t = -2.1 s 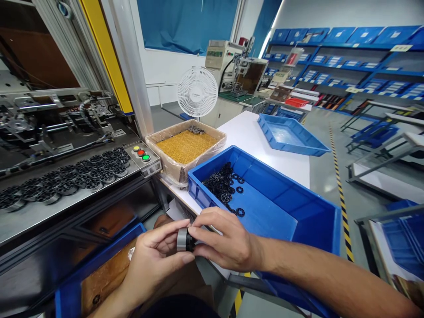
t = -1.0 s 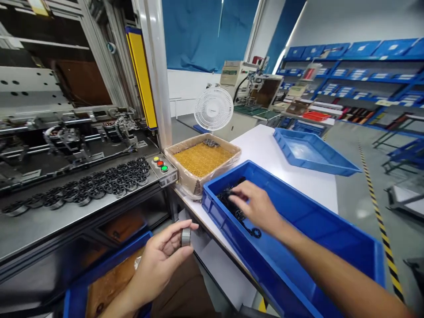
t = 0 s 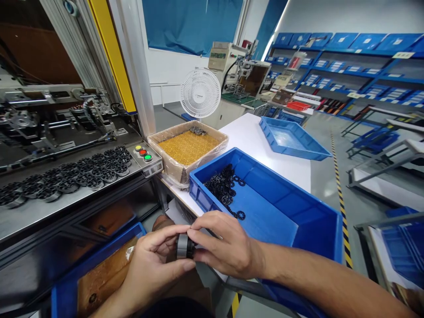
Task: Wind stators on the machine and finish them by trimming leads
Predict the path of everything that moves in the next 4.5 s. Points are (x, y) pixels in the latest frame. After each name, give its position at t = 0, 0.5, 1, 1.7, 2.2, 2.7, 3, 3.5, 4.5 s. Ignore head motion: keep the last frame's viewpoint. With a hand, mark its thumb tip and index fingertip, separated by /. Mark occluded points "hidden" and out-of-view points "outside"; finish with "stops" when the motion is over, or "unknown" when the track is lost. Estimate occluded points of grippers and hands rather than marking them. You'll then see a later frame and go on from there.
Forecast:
steel stator core: (182, 246) (182, 250) (184, 247) (170, 245) outside hidden hidden hidden hidden
left hand: (196, 262)/(193, 229) (194, 273)/(192, 231) (189, 259)/(190, 224) (163, 252)/(173, 225) outside (152, 140)/(150, 129) (197, 135)/(196, 131) (206, 136)/(205, 132) (179, 266)/(173, 231)
right hand: (196, 253)/(191, 235) (196, 265)/(190, 243) (191, 267)/(186, 218) (195, 255)/(189, 226) (216, 206)/(212, 192) (239, 212)/(233, 207) (247, 219)/(241, 216) (243, 215)/(234, 204) (206, 236)/(202, 234)

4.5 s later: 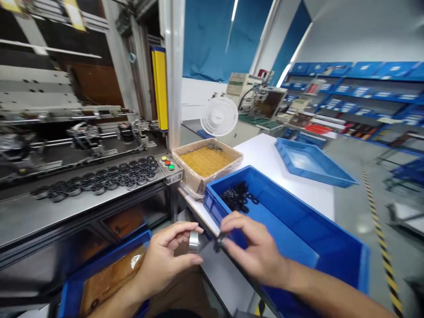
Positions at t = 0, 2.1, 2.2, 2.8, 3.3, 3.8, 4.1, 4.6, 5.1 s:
steel stator core: (193, 241) hidden (199, 235) (190, 240) (193, 239) (202, 246) (201, 248) (201, 251) (201, 251)
black plastic end cap: (219, 242) hidden (201, 241) (184, 240) hidden hidden hidden hidden hidden
black plastic end cap: hidden hidden hidden (257, 207) (211, 240) (209, 246) (208, 247) (209, 251) (208, 253)
right hand: (226, 235)/(223, 232) (222, 226)/(223, 212) (238, 204)/(240, 197) (253, 206)/(255, 203) (217, 247)/(213, 229) (215, 252)/(211, 237) (213, 257)/(211, 238) (214, 261)/(211, 242) (217, 263)/(209, 248)

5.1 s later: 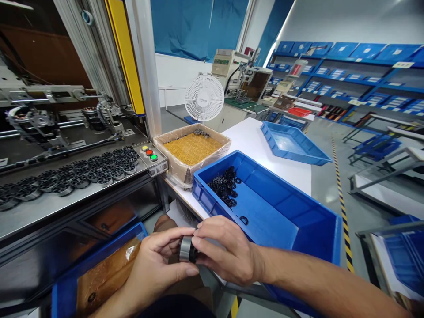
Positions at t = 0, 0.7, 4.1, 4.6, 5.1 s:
left hand: (200, 273)/(197, 232) (200, 282)/(199, 237) unknown
right hand: (204, 260)/(194, 246) (200, 270)/(195, 244) outside unknown

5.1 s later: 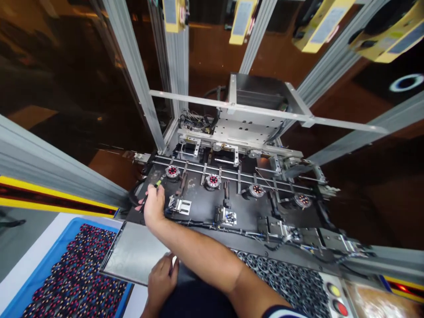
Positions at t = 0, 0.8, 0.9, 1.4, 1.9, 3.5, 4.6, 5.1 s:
green-black cutting pliers: (157, 185) (159, 185) (159, 186) (193, 210) (204, 203) (262, 218) (315, 233) (321, 234)
right hand: (149, 184)/(150, 184) (155, 184)/(154, 183) (153, 186)/(150, 185) (192, 213)/(189, 208) (202, 201)/(200, 200) (267, 216)/(260, 217) (323, 229)/(309, 227) (329, 232)/(316, 232)

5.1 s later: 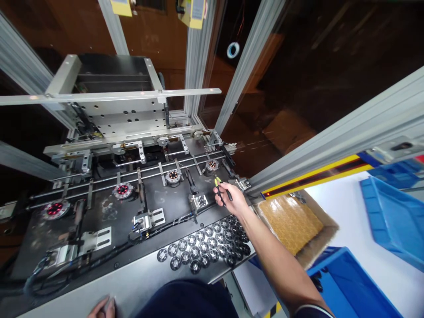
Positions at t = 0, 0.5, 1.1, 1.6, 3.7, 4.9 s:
green-black cutting pliers: (219, 185) (148, 289) (139, 277) stops
wound stator: (56, 209) (56, 209) (56, 209) (56, 209) (59, 207) (74, 315)
wound stator: (123, 190) (123, 190) (123, 190) (123, 189) (111, 195) (100, 301)
right hand: (221, 182)/(216, 186) outside/(142, 297) (145, 284)/(142, 268) (118, 198)/(113, 191) (98, 212)/(100, 213) (207, 190)/(200, 186)

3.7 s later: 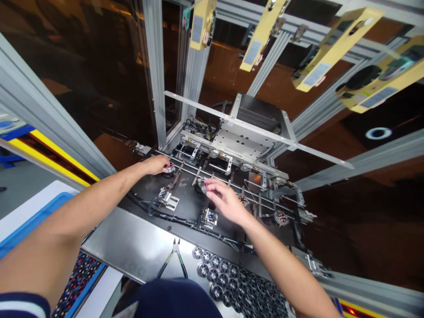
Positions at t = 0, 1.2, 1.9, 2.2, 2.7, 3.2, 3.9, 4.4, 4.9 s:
wound stator: (168, 167) (137, 239) stops
wound stator: (209, 185) (149, 243) stops
wound stator: (241, 201) (241, 201) (242, 202) (252, 203) (270, 238) (262, 247) (206, 229) (121, 256) (125, 251)
wound stator: (281, 217) (281, 217) (283, 221) (283, 221) (284, 220) (285, 220) (286, 220) (178, 271) (137, 266)
left hand: (173, 168)/(175, 162) (202, 210)/(206, 199) (240, 208)/(245, 203) (253, 211)/(253, 208) (258, 238)/(271, 236) (247, 245)/(270, 238) (203, 237)/(202, 210) (127, 257)/(121, 241) (112, 272)/(101, 252)
right hand: (206, 193)/(204, 194) (279, 241)/(272, 231) (279, 222)/(278, 214) stops

